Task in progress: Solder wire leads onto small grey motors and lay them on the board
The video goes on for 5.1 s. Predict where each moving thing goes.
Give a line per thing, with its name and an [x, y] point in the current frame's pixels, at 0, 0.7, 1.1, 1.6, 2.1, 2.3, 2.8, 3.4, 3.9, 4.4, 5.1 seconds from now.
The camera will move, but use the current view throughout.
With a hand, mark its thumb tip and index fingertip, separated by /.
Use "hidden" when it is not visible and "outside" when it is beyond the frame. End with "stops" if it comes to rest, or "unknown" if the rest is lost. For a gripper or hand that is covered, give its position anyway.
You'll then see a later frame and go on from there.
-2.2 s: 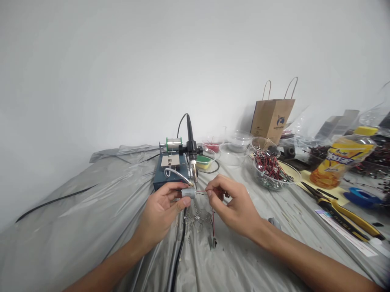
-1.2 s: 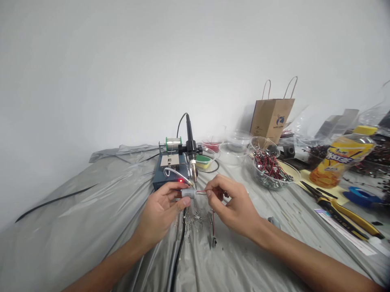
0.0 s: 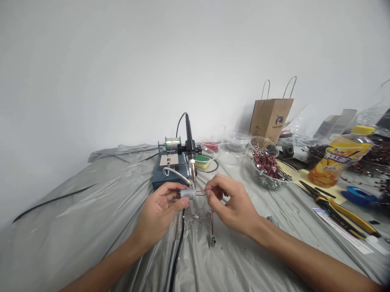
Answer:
small grey motor: [187, 194] [191, 211] [212, 264] outside outside outside outside outside hidden hidden hidden
red and black wire lead: [212, 213] [217, 203] [300, 285] outside [227, 291] outside outside outside hidden hidden hidden
left hand: [188, 196]/[184, 189] [194, 214]/[189, 204] outside/[200, 251] outside outside outside outside outside unknown
right hand: [210, 192]/[208, 195] [238, 180]/[235, 183] outside outside outside outside outside unknown

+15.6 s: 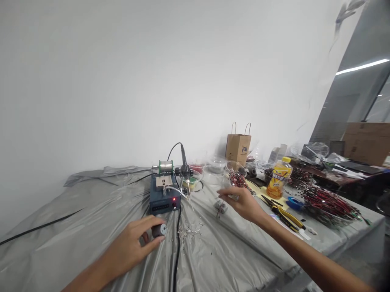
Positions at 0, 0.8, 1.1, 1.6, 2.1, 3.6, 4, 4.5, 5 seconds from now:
small grey motor: [159, 230] [174, 219] [169, 213] [175, 211] [180, 208] stops
red and black wire lead: [219, 203] [210, 197] [207, 195] [202, 194] [204, 197] [198, 208] stops
left hand: [161, 235]/[165, 225] [180, 220]/[178, 214] [172, 214]/[171, 205] [178, 212]/[175, 205] [181, 204]/[179, 203] [186, 207]/[181, 201] stops

